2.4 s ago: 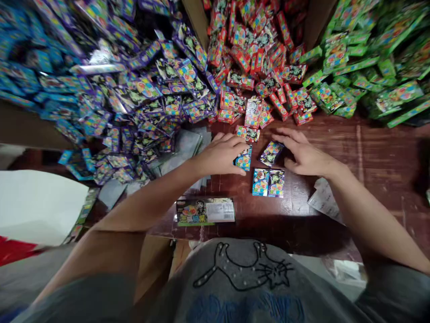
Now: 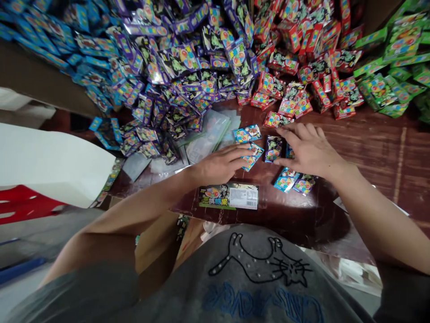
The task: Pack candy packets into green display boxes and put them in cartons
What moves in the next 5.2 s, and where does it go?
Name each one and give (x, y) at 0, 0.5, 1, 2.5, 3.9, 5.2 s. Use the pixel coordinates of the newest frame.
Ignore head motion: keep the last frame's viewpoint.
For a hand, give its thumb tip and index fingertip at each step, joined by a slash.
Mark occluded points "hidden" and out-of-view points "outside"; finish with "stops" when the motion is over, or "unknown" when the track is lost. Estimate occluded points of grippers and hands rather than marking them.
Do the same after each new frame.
printed plastic candy bag: (228, 196) (228, 196) (228, 196) (228, 196) (240, 207) (251, 208)
blue candy packet: (251, 157) (257, 153) stops
blue candy packet: (247, 134) (247, 134) (247, 130) (287, 220) (275, 221) hidden
purple candy packet: hidden hidden (236, 68) (302, 225) (287, 224) (283, 217)
left hand: (237, 165)/(250, 168) (258, 160)/(260, 134) (243, 132)/(243, 116) (278, 225)/(300, 200) (254, 226)/(262, 195) (266, 227)/(272, 195)
right hand: (275, 159)/(275, 128) (265, 163)/(265, 123) (229, 91)/(223, 39) (288, 238)/(300, 199) (269, 234)/(278, 208) (278, 235)/(283, 208)

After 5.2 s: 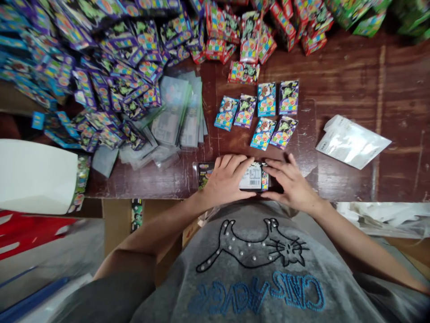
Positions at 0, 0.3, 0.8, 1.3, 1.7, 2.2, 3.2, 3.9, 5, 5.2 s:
printed plastic candy bag: (230, 176) (227, 172) (228, 173) (228, 173) (228, 173) (231, 174) (236, 175) (249, 170) (281, 171) (284, 172)
red candy packet: (250, 38) (250, 38) (256, 40) (279, 133) (287, 172) (288, 180) hidden hidden hidden hidden
green candy packet: hidden hidden (343, 5) (310, 172) (306, 176) (306, 183) (276, 172) (277, 154) hidden hidden
left hand: (253, 194)/(251, 159) (253, 192)/(249, 157) (257, 68)/(262, 1) (272, 123)/(287, 109) (280, 185)/(297, 156) (247, 193)/(253, 150) (249, 190)/(252, 157) (264, 184)/(253, 144) (274, 147)/(274, 141) (281, 145)/(279, 144)
right hand: (264, 197)/(263, 168) (258, 196)/(261, 176) (340, 15)/(344, 4) (326, 173)/(310, 166) (295, 190)/(312, 153) (288, 195)/(294, 161) (282, 187)/(274, 172) (281, 186)/(286, 151) (298, 157)/(300, 139) (300, 150)/(300, 149)

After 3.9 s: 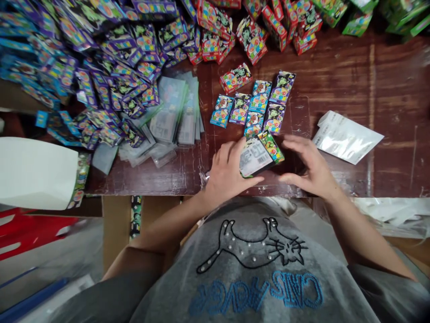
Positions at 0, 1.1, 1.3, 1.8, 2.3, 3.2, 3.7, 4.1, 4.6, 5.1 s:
printed plastic candy bag: (243, 163) (273, 162) (276, 163) (284, 166) (307, 172) (304, 170) (309, 165) (288, 170) (286, 173) (281, 172)
left hand: (260, 178)/(247, 138) (266, 140)/(267, 135) (274, 138)/(272, 137) (285, 148)/(281, 146) (319, 150)/(322, 154) (316, 147)/(318, 149) (309, 148)/(311, 145) (291, 148)/(296, 149) (287, 150)/(294, 150) (285, 156)/(286, 146)
right hand: (274, 179)/(279, 143) (290, 149)/(291, 131) (292, 142)/(292, 142) (304, 156)/(304, 153) (338, 115)/(332, 108) (334, 118)/(331, 125) (336, 145)/(332, 128) (320, 152)/(323, 131) (309, 152)/(312, 154) (302, 151)/(294, 142)

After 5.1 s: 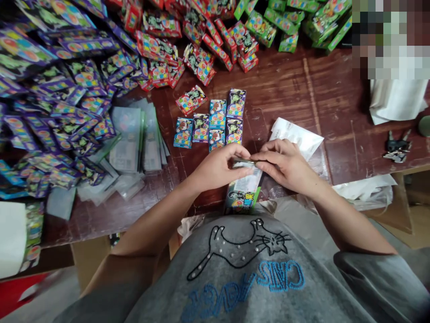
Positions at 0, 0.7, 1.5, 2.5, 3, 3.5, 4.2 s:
printed plastic candy bag: (243, 188) (217, 180) (232, 184) (201, 203) (201, 204) (203, 206) (81, 227)
left hand: (248, 169)/(248, 159) (193, 172)/(186, 149) (240, 179)/(219, 142) (187, 189)/(190, 187) (185, 195)/(187, 188) (186, 192)/(188, 189) (45, 218)/(44, 216)
right hand: (260, 163)/(254, 155) (291, 126)/(290, 123) (241, 180)/(251, 146) (200, 187)/(195, 153) (201, 186)/(194, 155) (194, 186)/(194, 179) (146, 187)/(134, 159)

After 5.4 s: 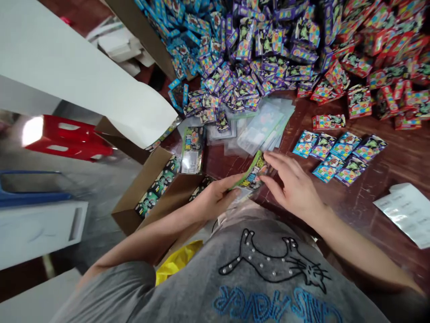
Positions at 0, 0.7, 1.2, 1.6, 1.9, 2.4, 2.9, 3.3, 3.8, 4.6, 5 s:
printed plastic candy bag: (250, 177) (286, 200) (276, 174) (259, 165) (263, 168) (264, 183) (269, 183) (272, 181) (276, 182) (270, 181) (270, 181)
blue candy packet: (306, 144) (306, 144) (306, 144) (306, 144) (300, 143) (297, 195) hidden hidden hidden hidden hidden
purple candy packet: (323, 146) (323, 146) (323, 146) (323, 146) (314, 148) (308, 201) (303, 198) (325, 189) hidden hidden hidden
red candy packet: (329, 122) (329, 122) (329, 122) (329, 122) (329, 122) (329, 122) (329, 122) (329, 122) (329, 122) (328, 174) (324, 209)
green candy packet: hidden hidden hidden hidden hidden hidden hidden hidden hidden (405, 197) (357, 220)
left hand: (239, 191)/(251, 174) (274, 210)/(283, 191) (279, 173)/(273, 167) (252, 195)/(259, 166) (257, 182)/(284, 171) (268, 198)/(282, 172) (273, 200)/(288, 175) (275, 197)/(290, 171) (277, 204)/(293, 173) (336, 171)/(317, 167) (318, 223)/(338, 198)
right hand: (266, 179)/(260, 161) (298, 207)/(290, 206) (284, 166)/(285, 171) (307, 157)/(315, 130) (301, 156)/(306, 133) (294, 207)/(296, 185) (302, 209)/(303, 185) (314, 200)/(328, 179) (310, 209)/(333, 178) outside/(406, 178) (352, 233)/(375, 211)

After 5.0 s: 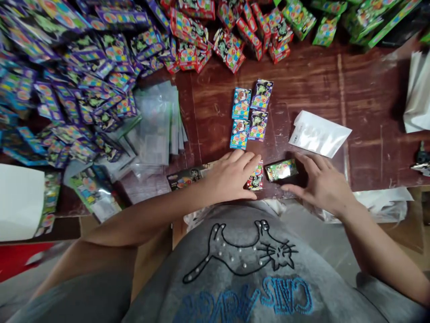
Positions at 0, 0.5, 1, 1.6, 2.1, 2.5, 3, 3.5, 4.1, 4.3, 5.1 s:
printed plastic candy bag: (196, 179) (196, 179) (196, 179) (196, 179) (206, 179) (211, 183) (217, 180) (220, 176) (221, 176) (225, 175) (242, 180)
red candy packet: (255, 177) (255, 179) (258, 179) (273, 175) (258, 168) (247, 183) (249, 177) (251, 171) hidden hidden hidden
green candy packet: (282, 170) (284, 167) (272, 176) (284, 183) (270, 173) (256, 183) (255, 175) (261, 170) (258, 172) (253, 166) hidden
left hand: (256, 192)/(260, 160) (256, 187)/(258, 163) (261, 192)/(261, 156) (277, 164)/(260, 170) (224, 194)/(220, 160) (230, 196)/(230, 165) (236, 193)/(234, 161) (241, 188)/(239, 156) (242, 190)/(241, 158) (246, 186)/(238, 154) (234, 156)/(234, 152)
right hand: (280, 185)/(292, 153) (275, 168)/(288, 158) (274, 189)/(267, 159) (270, 195)/(285, 163) (256, 184)/(260, 155) (246, 202)/(240, 170) (261, 189)/(252, 163) (268, 183)/(261, 155) (263, 187)/(252, 160) (258, 188)/(252, 155) (261, 162)/(261, 154)

